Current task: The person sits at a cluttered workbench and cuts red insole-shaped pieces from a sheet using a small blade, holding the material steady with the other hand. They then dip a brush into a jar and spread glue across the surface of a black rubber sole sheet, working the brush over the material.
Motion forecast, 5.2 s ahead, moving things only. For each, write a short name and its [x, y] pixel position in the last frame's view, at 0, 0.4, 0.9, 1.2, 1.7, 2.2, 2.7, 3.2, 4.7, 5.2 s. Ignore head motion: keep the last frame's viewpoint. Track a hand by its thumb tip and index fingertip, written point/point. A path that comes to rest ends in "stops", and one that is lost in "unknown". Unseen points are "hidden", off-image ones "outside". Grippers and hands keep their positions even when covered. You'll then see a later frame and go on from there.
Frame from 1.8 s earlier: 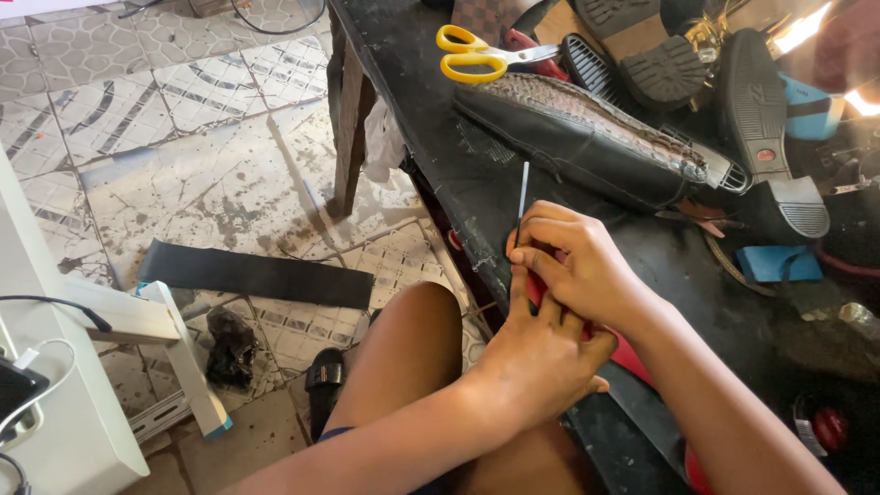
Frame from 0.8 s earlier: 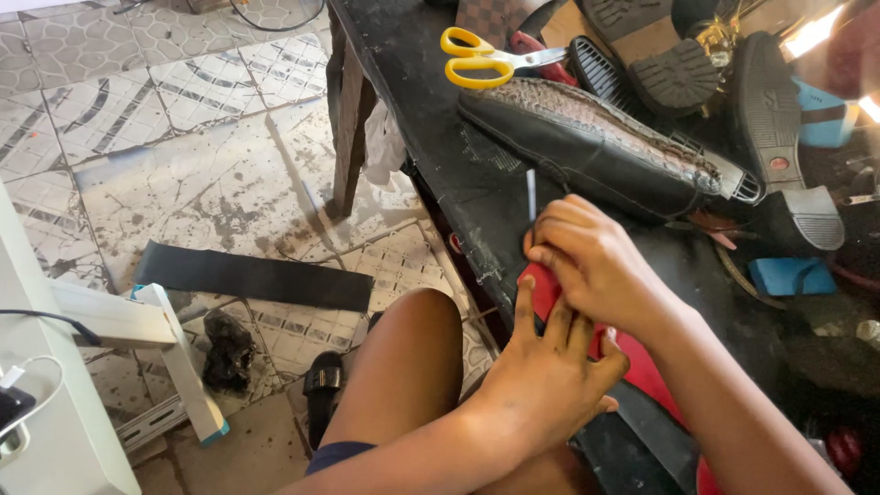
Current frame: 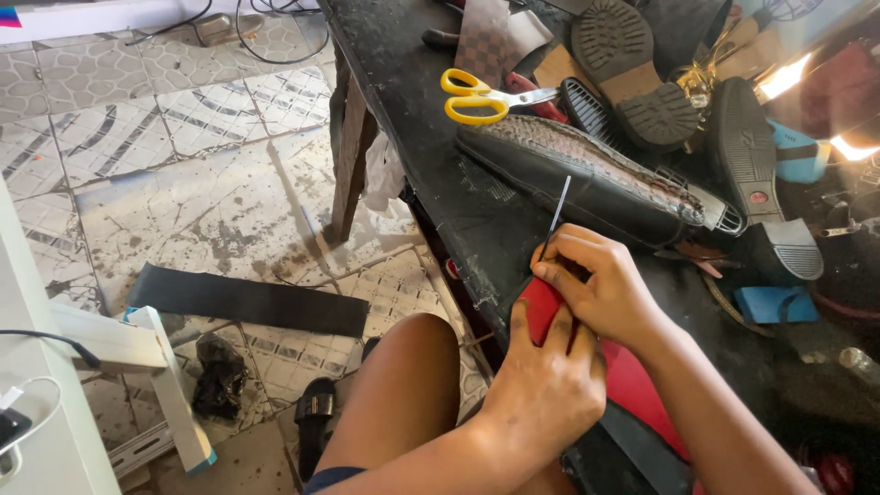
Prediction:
red insole with grey underside: [608, 366] [613, 364] [609, 374] [606, 376] [607, 373] [606, 371] [604, 368] [606, 369] [608, 312] [576, 196]
thin pen-like tool: [557, 217] [564, 225] [536, 235] [538, 232] [551, 221] [579, 225] [573, 221] [612, 235] outside outside
left hand: [589, 376]/[582, 345] [577, 374]/[578, 324] [577, 378]/[570, 328] [580, 377]/[575, 330] [582, 378]/[574, 321] [580, 378]/[570, 326] [577, 375]/[567, 324] [575, 379]/[570, 327] [682, 384]/[699, 364] [657, 160]/[649, 157]
right hand: [537, 269]/[550, 266] [540, 272]/[547, 266] [522, 287]/[541, 284] [526, 278]/[538, 278] [533, 273]/[546, 274] [545, 273]/[551, 272] [547, 269]/[556, 267] [571, 278]/[578, 277] outside outside

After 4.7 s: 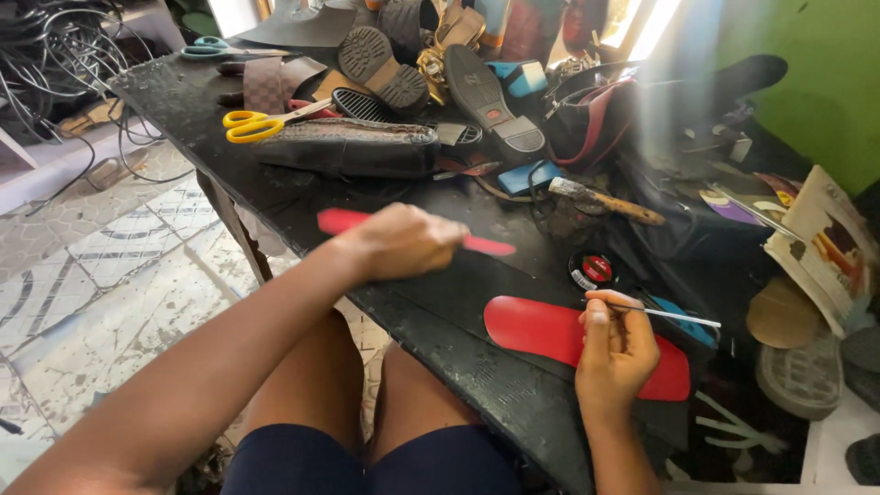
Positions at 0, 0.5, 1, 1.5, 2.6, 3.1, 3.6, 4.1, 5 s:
red insole with grey underside: [413, 234] [311, 155] [299, 191] [340, 133] [403, 115] stops
thin pen-like tool: [652, 312] [642, 312] [635, 302] [631, 298] [612, 300] [594, 294] [614, 214] [528, 225] [518, 231]
long black rubber sheet: [488, 305] [488, 305] [488, 305] [488, 305] [488, 305] [480, 293] [465, 297] [457, 291] [454, 295]
left hand: [446, 252]/[456, 235] [287, 109]/[294, 110] [315, 155]/[312, 148] [377, 136]/[406, 132] [285, 213]/[275, 217] [337, 255]/[308, 254] [308, 255]/[277, 243] [305, 252]/[290, 242] [307, 254]/[297, 243]
right hand: [596, 304]/[592, 296] [585, 304]/[582, 295] [579, 301]/[574, 293] [575, 299]/[572, 292] [563, 301]/[560, 295] [554, 296]/[549, 288] [559, 231]/[549, 224] [495, 247]/[494, 242] [491, 259]/[490, 256]

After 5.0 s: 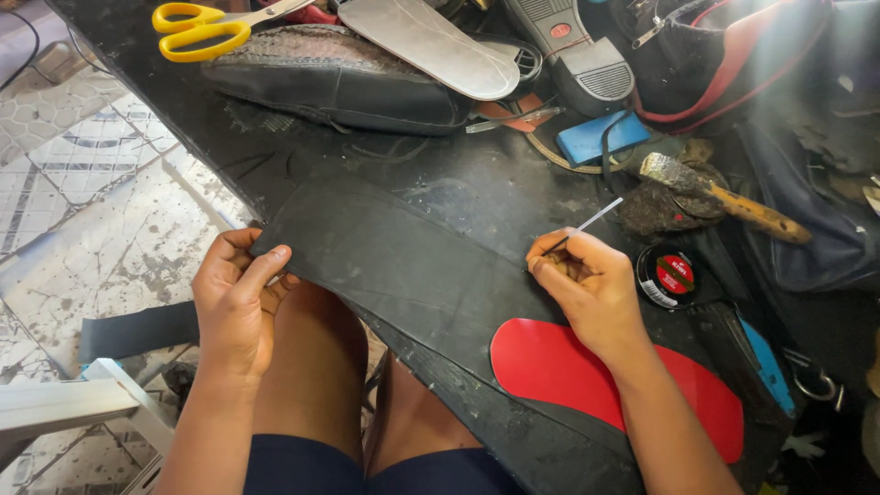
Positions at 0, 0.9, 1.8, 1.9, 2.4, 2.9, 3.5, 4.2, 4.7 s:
red insole with grey underside: [616, 385] [616, 385] [616, 385] [616, 385] [616, 385] [616, 385] [579, 434] [711, 330] [771, 373]
thin pen-like tool: [577, 230] [575, 233] [574, 235] [576, 235] [647, 237] [803, 375] [560, 430] [768, 413] outside
long black rubber sheet: [478, 302] [478, 302] [478, 304] [478, 304] [473, 297] [457, 293] [449, 294] [446, 302] [435, 289]
left hand: [281, 250]/[266, 232] [280, 250]/[267, 234] [278, 250]/[265, 233] [278, 251]/[265, 234] [288, 254]/[295, 256] [311, 265]/[314, 273] [383, 303]/[366, 247] [349, 281]/[335, 236] [342, 272]/[337, 257]
right hand: [535, 265]/[533, 261] [536, 264]/[532, 260] [540, 269]/[535, 268] [545, 270]/[540, 268] [580, 237]/[574, 225] [751, 291]/[704, 266] [503, 461]/[553, 372] [770, 396]/[761, 365] [816, 437]/[844, 411]

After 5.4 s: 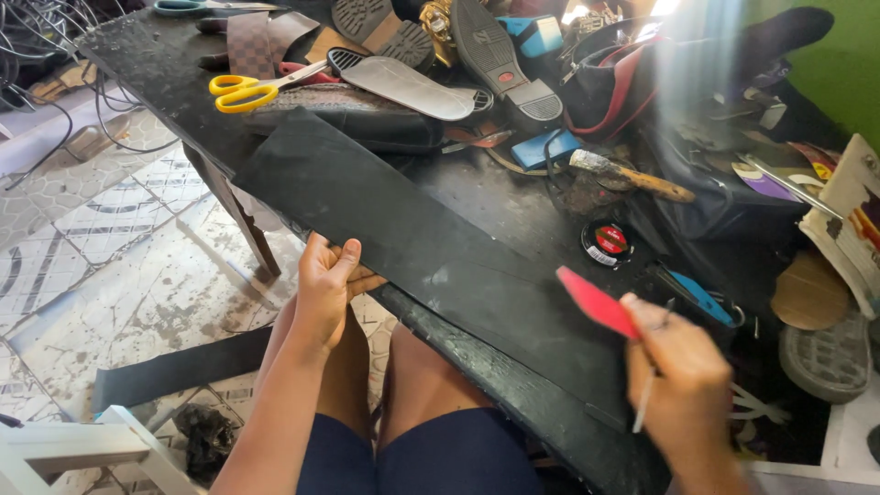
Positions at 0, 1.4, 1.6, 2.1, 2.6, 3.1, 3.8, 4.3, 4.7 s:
red insole with grey underside: [619, 319] [819, 347] [582, 311] [542, 337] [544, 337] [580, 359] [671, 280] [443, 181] [437, 189]
thin pen-like tool: [652, 368] [850, 438] [707, 385] [537, 322] [541, 322] [552, 324] [674, 281] [570, 214] [486, 160]
long black rubber sheet: [433, 254] [425, 254] [418, 254] [415, 264] [419, 262] [444, 280] [474, 302] [494, 303] [487, 295]
left hand: [356, 237]/[351, 247] [339, 239]/[349, 245] [337, 244]/[350, 241] [340, 246]/[353, 250] [342, 247]/[353, 248] [366, 272]/[373, 288] [374, 277]/[375, 310] [393, 283]/[387, 322] [390, 285]/[383, 325]
right hand: [639, 331]/[634, 297] [810, 350]/outside [491, 343]/[613, 270] [478, 349]/[533, 302] [482, 345]/[532, 300] [491, 373]/[526, 302] [658, 254]/[643, 227] [408, 117]/[391, 75] [473, 153]/[470, 139]

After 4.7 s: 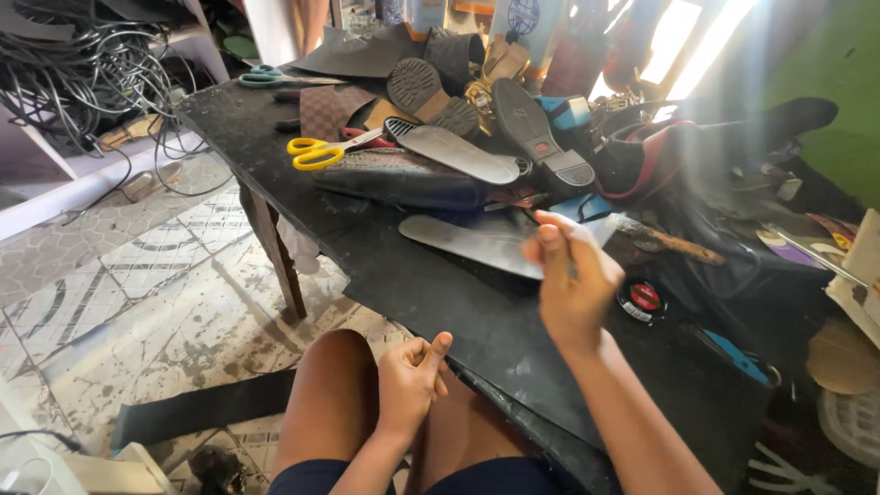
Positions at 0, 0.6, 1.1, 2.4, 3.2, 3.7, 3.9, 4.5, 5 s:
thin pen-like tool: [557, 231] [521, 259] [536, 255] stops
small dark glue jar with lid: [628, 250] [628, 250] [628, 250] [648, 259] [643, 258] [672, 288] [674, 285] [649, 261] [644, 257]
wooden-handled glue brush: [667, 239] [667, 239] [667, 239] [712, 221] [694, 285] [764, 308] [767, 309] [808, 317] [833, 249]
left hand: [449, 335]/[439, 374] [448, 334]/[442, 367] [516, 303]/[476, 247] [650, 280]/[635, 225] [656, 280]/[648, 225] [636, 302]/[683, 254] [639, 295]/[665, 234] [657, 278]/[635, 199] [639, 272]/[614, 195]
right hand: [545, 225]/[541, 213] [543, 280]/[550, 269] [571, 272]/[582, 251] [694, 258]/[703, 242] [669, 267]/[671, 262] [730, 258]/[722, 253] [734, 255]/[732, 243] [791, 278]/[770, 274] [815, 281]/[841, 261]

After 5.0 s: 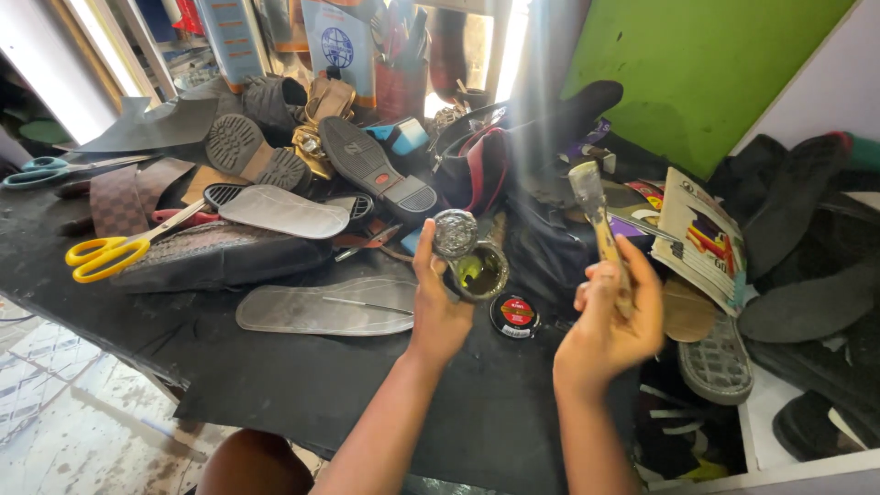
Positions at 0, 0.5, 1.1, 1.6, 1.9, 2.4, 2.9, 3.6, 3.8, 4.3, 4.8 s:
small dark glue jar with lid: [476, 271] [483, 277] [479, 275] [479, 275] [481, 275] [482, 277] [484, 276] [493, 277] [493, 277] [478, 278] [457, 275]
wooden-handled glue brush: [604, 237] [558, 280] [513, 269] [513, 269] [516, 269] [513, 270] [518, 269] [562, 277] [558, 279] [586, 203] hidden
left hand: [476, 287]/[422, 222] [479, 290]/[440, 222] [488, 286]/[442, 224] [486, 284]/[441, 225] [485, 284]/[442, 223] [483, 286]/[447, 224] [484, 286]/[446, 226] [458, 303]/[479, 240] [458, 302]/[477, 239] [485, 300]/[447, 231] [491, 287]/[426, 227]
right hand: [604, 266]/[620, 240] [569, 272]/[576, 268] [501, 265]/[508, 259] [501, 265]/[509, 260] [501, 265]/[508, 260] [499, 264]/[507, 262] [506, 263]/[512, 262] [579, 253]/[577, 259] [579, 254]/[573, 262] [636, 231]/[618, 228] unknown

